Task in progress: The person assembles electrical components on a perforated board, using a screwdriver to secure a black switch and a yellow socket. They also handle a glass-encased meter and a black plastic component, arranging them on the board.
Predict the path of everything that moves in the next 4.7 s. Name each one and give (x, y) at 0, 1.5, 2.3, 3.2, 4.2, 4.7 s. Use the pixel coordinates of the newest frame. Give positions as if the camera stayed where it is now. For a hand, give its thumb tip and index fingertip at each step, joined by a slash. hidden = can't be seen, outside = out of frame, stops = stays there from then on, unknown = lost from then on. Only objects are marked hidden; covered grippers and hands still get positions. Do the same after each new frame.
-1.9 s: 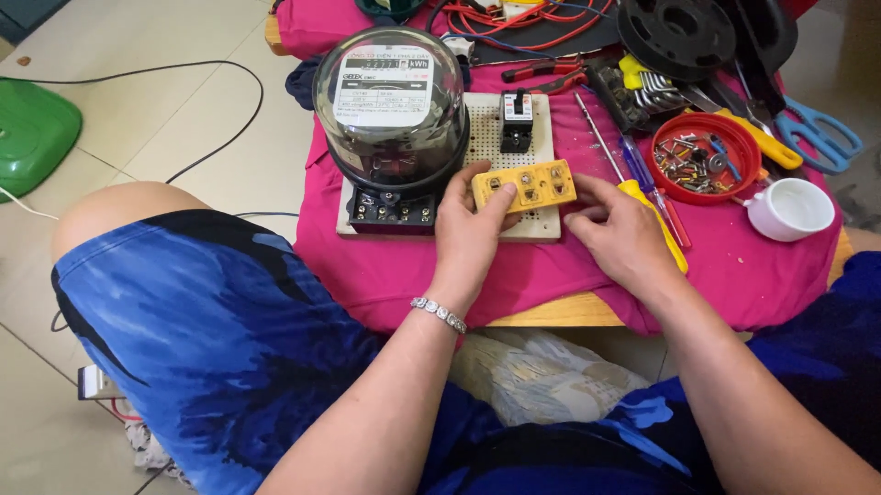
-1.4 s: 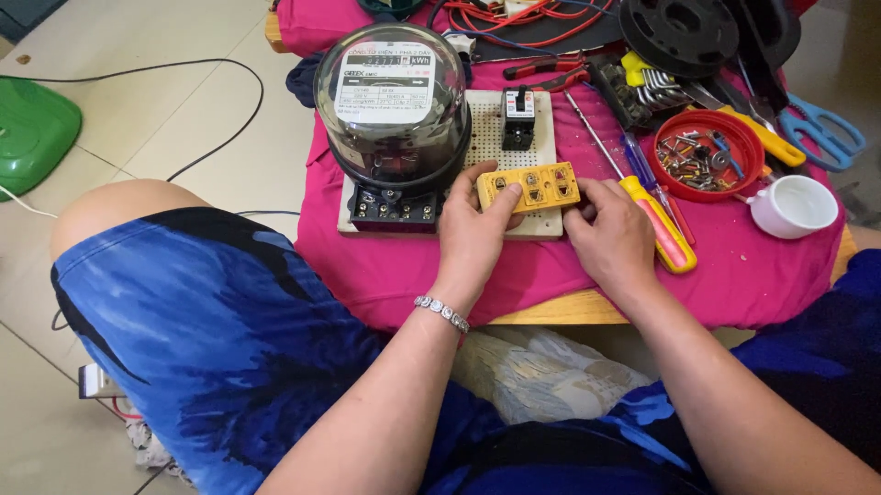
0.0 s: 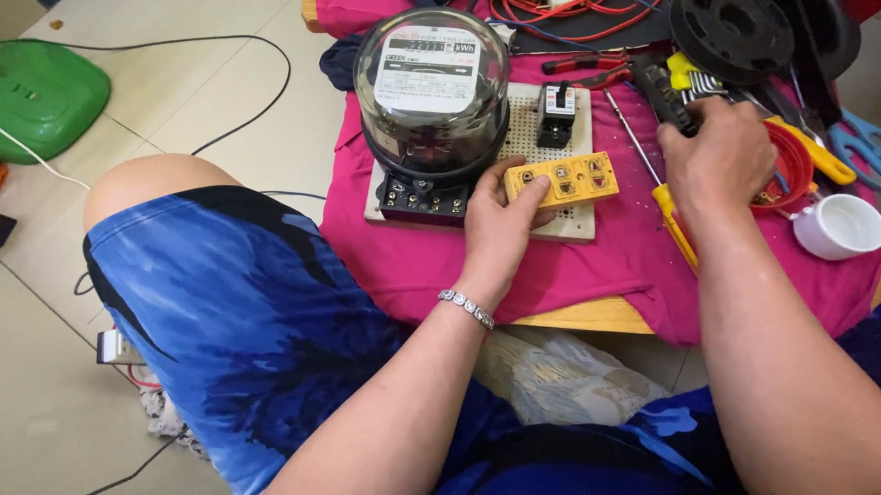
yellow socket cover: (562, 182) (561, 186) (588, 196) (605, 208) (600, 193) (605, 224)
black rectangular socket base: (665, 96) (598, 177) (610, 165) (605, 168) (609, 165) (618, 171)
left hand: (539, 183)/(523, 160) (532, 171)/(510, 159) (566, 209)/(555, 164) (576, 210)/(570, 165) (569, 190)/(550, 147) (576, 194)/(556, 173)
right hand: (670, 127)/(698, 107) (629, 213)/(646, 171) (650, 192)/(651, 173) (656, 184)/(657, 178) (663, 188)/(657, 177) (673, 189)/(672, 154)

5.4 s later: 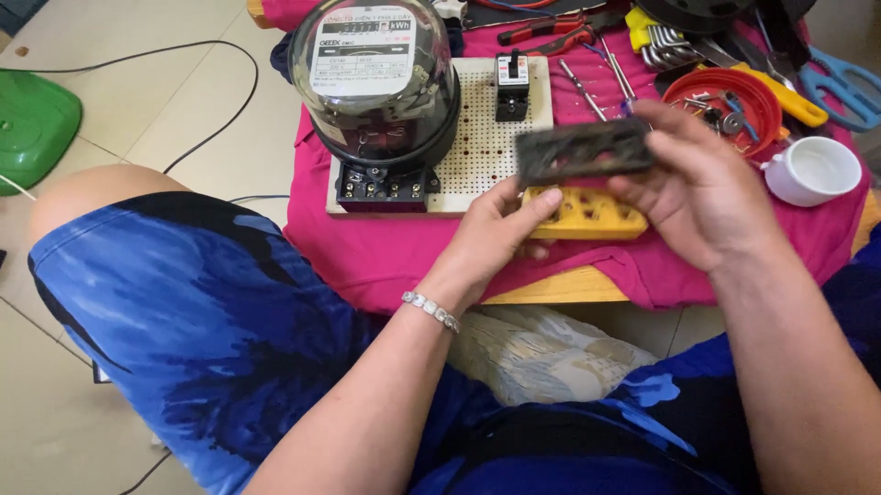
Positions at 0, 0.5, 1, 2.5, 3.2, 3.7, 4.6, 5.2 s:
yellow socket cover: (585, 213) (549, 192) (610, 148) (581, 139) stops
black rectangular socket base: (585, 151) (520, 154) (493, 150) (500, 172) (504, 173) stops
left hand: (552, 200)/(556, 189) (482, 155)/(514, 170) (475, 158)/(489, 160) (517, 230)/(481, 172) (504, 226)/(439, 177) (493, 219)/(448, 178) (494, 232)/(444, 187) (490, 234)/(443, 188)
right hand: (654, 136)/(638, 106) (580, 236)/(584, 150) (605, 171)/(655, 178) (536, 208)/(541, 139) (545, 201)/(547, 150) (548, 199)/(545, 153) (538, 210)/(545, 157) (543, 214)/(547, 157)

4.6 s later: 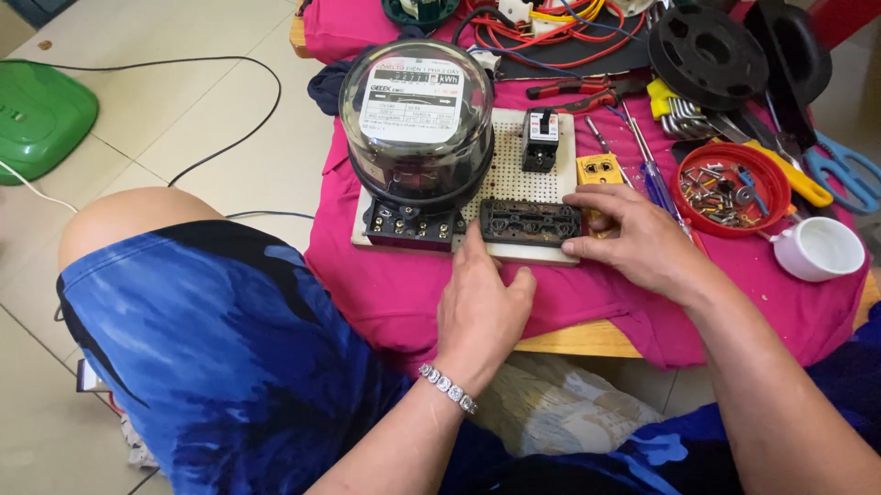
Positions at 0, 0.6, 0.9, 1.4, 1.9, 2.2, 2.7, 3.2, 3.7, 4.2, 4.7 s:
left hand: (521, 275)/(472, 224) (517, 277)/(470, 225) (518, 281)/(469, 226) (520, 282)/(471, 227) (543, 271)/(530, 210) (566, 295)/(558, 229) (559, 299)/(561, 220) (568, 284)/(558, 221) (571, 288)/(560, 235) (562, 289)/(558, 219) (560, 292)/(558, 219)
right hand: (561, 255)/(569, 203) (565, 258)/(571, 203) (563, 259)/(572, 203) (564, 259)/(573, 203) (564, 256)/(573, 199) (573, 249)/(574, 199) (571, 247)/(573, 197) (572, 257)/(575, 202) (575, 280)/(579, 229) (578, 248)/(582, 201) (574, 247)/(579, 201)

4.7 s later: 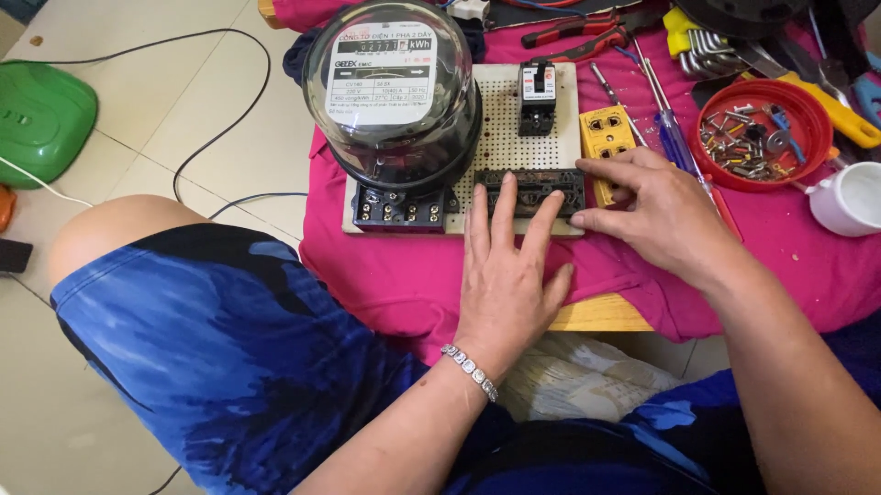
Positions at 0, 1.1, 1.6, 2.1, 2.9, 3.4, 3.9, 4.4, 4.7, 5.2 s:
black rectangular socket base: (529, 194) (528, 192) (528, 192) (528, 197) (529, 194) (531, 201) (530, 199) (530, 198) (538, 199) (552, 186)
left hand: (563, 271)/(555, 194) (590, 284)/(573, 200) (590, 285)/(573, 202) (583, 280)/(559, 194) (577, 277)/(559, 192) (575, 282)/(561, 199) (577, 281)/(561, 198) (578, 281)/(561, 196) (591, 285)/(577, 201) (609, 284)/(596, 193)
right hand: (577, 221)/(582, 167) (586, 214)/(584, 166) (589, 216)/(583, 168) (580, 226)/(582, 173) (579, 226)/(586, 174) (584, 236)/(585, 183) (585, 230)/(589, 182) (582, 229)/(589, 181) (597, 228)/(598, 180) (617, 210)/(613, 162)

